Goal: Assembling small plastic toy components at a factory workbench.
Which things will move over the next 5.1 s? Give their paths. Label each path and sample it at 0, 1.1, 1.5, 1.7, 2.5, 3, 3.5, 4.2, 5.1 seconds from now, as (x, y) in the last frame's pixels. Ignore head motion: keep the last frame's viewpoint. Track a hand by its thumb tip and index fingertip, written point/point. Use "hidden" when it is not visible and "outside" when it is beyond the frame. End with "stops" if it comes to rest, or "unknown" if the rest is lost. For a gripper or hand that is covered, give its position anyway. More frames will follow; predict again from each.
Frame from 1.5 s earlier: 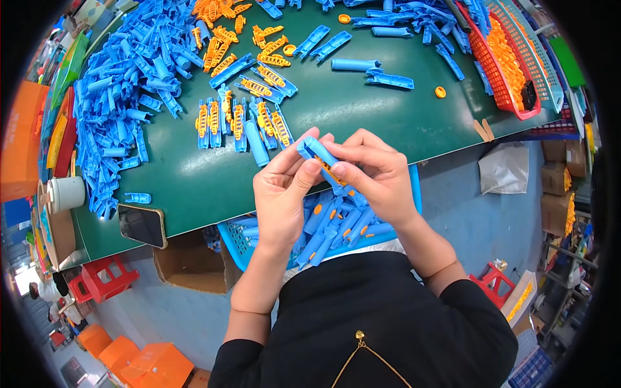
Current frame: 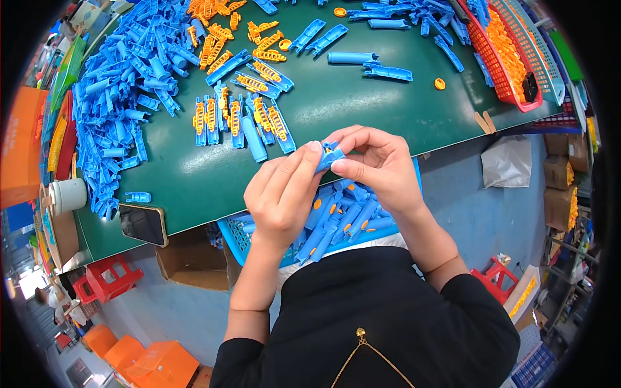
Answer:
blue toy handle with orange insert: (326, 158) (313, 179) hidden hidden hidden hidden hidden hidden hidden
blue shell with orange insert: (253, 139) (253, 139) (260, 138) (248, 138) (300, 153) (300, 157) (295, 160) (296, 167) (321, 175)
blue half-shell cover: (388, 72) (388, 72) (383, 70) (376, 83) (348, 102) (303, 144) (296, 150) (293, 165) (318, 173)
left hand: (313, 168)/(314, 144) (305, 176)/(318, 183) (250, 151)/(265, 137) (260, 142)/(257, 126) (278, 142)/(285, 120) (286, 142)/(287, 121) (272, 156)/(272, 134) (296, 187)/(266, 170) (313, 176)/(330, 197)
right hand: (338, 168)/(338, 151) (325, 178)/(329, 176) (379, 91)/(379, 79) (385, 88)/(382, 80) (358, 111)/(355, 92) (320, 162)/(307, 133) (309, 176)/(306, 146) (327, 162)/(328, 143) (330, 158)/(324, 155)

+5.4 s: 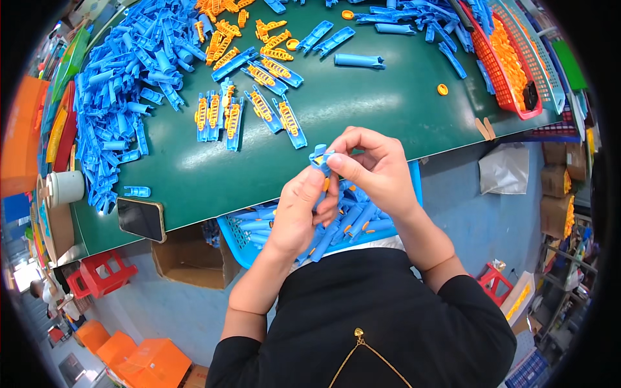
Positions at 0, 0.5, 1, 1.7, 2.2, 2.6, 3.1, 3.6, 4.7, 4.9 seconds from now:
blue shell with orange insert: (322, 167) (340, 193) hidden hidden hidden hidden hidden hidden hidden hidden
blue half-shell cover: (322, 164) (340, 190) hidden hidden hidden hidden hidden hidden hidden hidden
blue shell with orange insert: (290, 121) (290, 121) (302, 116) (309, 148) (313, 151) (312, 153) (303, 158) (318, 157) (328, 185) hidden
blue half-shell cover: (359, 61) (359, 61) (362, 70) (313, 134) (317, 135) (314, 143) (305, 153) (319, 154) (328, 183) hidden
left hand: (312, 166)/(330, 192) (288, 154)/(295, 141) (311, 114)/(313, 100) (288, 128)/(302, 109) (296, 132)/(302, 112) (296, 135)/(300, 116) (284, 161)/(275, 138) (311, 169)/(307, 146) (297, 160)/(299, 147) (256, 128)/(271, 113)
right hand: (337, 158)/(330, 155) (349, 170)/(348, 170) (368, 78)/(359, 58) (325, 156)/(318, 124) (330, 157)/(320, 128) (328, 158)/(316, 132) (311, 177)/(322, 152) (329, 161)/(331, 153) (338, 162)/(341, 165) (342, 136)/(341, 135)

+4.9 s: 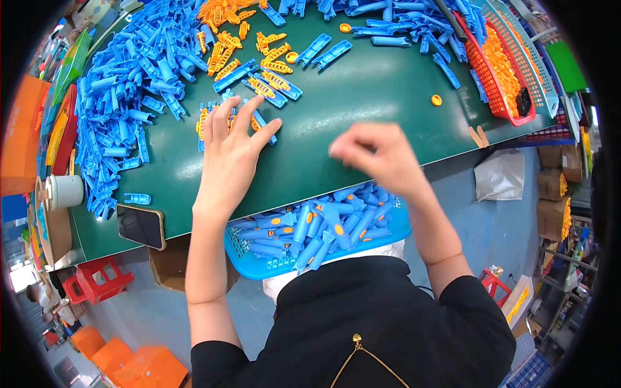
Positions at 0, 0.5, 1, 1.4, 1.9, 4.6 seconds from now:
blue shell with orange insert: (260, 124) (273, 153) (293, 158) (297, 161) (299, 165) hidden
blue half-shell cover: (313, 49) (329, 112) (338, 107) (301, 147) (302, 152) hidden
blue shell with orange insert: (236, 134) (236, 134) (236, 134) (236, 134) (236, 134) (232, 162)
blue half-shell cover: (333, 54) (333, 54) (333, 54) (333, 54) (333, 54) (313, 51)
left hand: (256, 138)/(270, 125) (275, 137)/(294, 127) (274, 146)/(283, 124) (284, 151)/(282, 125) (288, 151)/(287, 127) (224, 170)/(208, 164)
right hand: (339, 147)/(338, 146) (348, 105)/(334, 97) (341, 125)/(347, 102) (324, 165)/(309, 137) (324, 173)/(306, 148) (330, 53)/(320, 39)

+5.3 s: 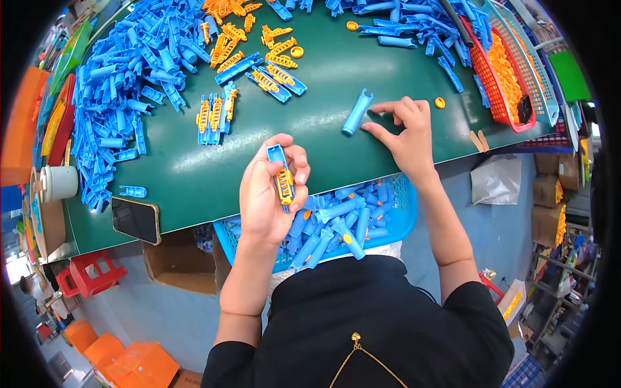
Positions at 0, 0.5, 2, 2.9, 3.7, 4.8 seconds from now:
blue shell with orange insert: (281, 178) (294, 161) (289, 169) (312, 180) (324, 174) hidden
blue half-shell cover: (357, 113) (333, 123) (290, 165) (313, 178) (327, 171) hidden
blue shell with orange insert: (229, 106) (229, 106) (229, 106) (229, 106) (229, 106) (217, 127)
blue half-shell cover: hidden hidden hidden hidden (382, 32) (359, 40)
left hand: (275, 158)/(287, 138) (280, 151)/(280, 136) (283, 189)/(253, 166) (308, 201)/(292, 182) (306, 181)/(309, 195) (196, 138)/(202, 132)
right hand: (374, 128)/(378, 105) (345, 145)/(334, 117) (323, 162)/(321, 146) (336, 165)/(336, 157) (346, 145)/(338, 150) (355, 49)/(356, 41)

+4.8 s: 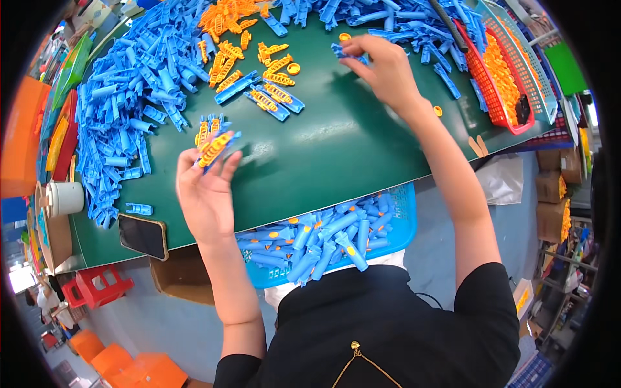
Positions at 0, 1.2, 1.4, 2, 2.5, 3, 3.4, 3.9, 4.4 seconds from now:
blue shell with orange insert: (216, 149) (289, 183) (289, 181) (292, 177) (294, 180) (303, 183) (296, 175) (303, 182) (322, 183)
blue half-shell cover: (351, 53) (349, 123) (349, 123) (324, 142) (298, 168) (305, 176) (296, 171) (303, 178) (322, 180)
left hand: (198, 160)/(203, 153) (263, 167)/(275, 161) (267, 173)/(273, 158) (267, 165)/(270, 146) (276, 168)/(272, 150) (276, 176)/(273, 159) (281, 188)/(262, 174) (291, 190)/(277, 175) (319, 193)/(311, 170)
right hand: (348, 62)/(348, 54) (305, 208)/(285, 172) (306, 204)/(284, 171) (337, 159)/(327, 133) (312, 187)/(301, 160) (311, 198)/(315, 173) (324, 173)/(322, 158) (335, 177)/(336, 163) (329, 189)/(327, 169)

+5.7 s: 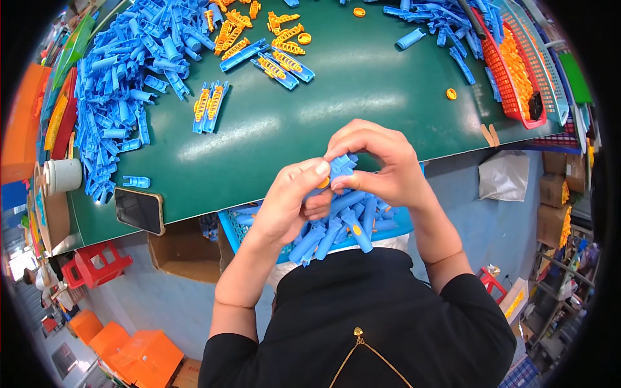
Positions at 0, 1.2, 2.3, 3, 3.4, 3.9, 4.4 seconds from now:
blue shell with orange insert: (333, 174) (310, 196) hidden hidden hidden hidden hidden
blue half-shell cover: (335, 171) (309, 194) hidden hidden hidden hidden hidden
blue shell with orange insert: (214, 106) (215, 102) (336, 210) (382, 202) (301, 160) (300, 152) (285, 174)
blue half-shell cover: (410, 39) (410, 39) (383, 64) (387, 68) (366, 90) (306, 140) (287, 172)
left hand: (322, 164)/(333, 182) (223, 128)/(215, 122) (255, 130)/(264, 129) (378, 204)/(377, 195) (298, 140)/(318, 125) (284, 137)/(285, 116) (277, 141)/(288, 138)
right hand: (336, 186)/(333, 158) (340, 192)/(334, 176) (391, 72)/(390, 58) (389, 74)/(389, 60) (377, 109)/(372, 84) (322, 164)/(315, 135) (306, 192)/(298, 169)

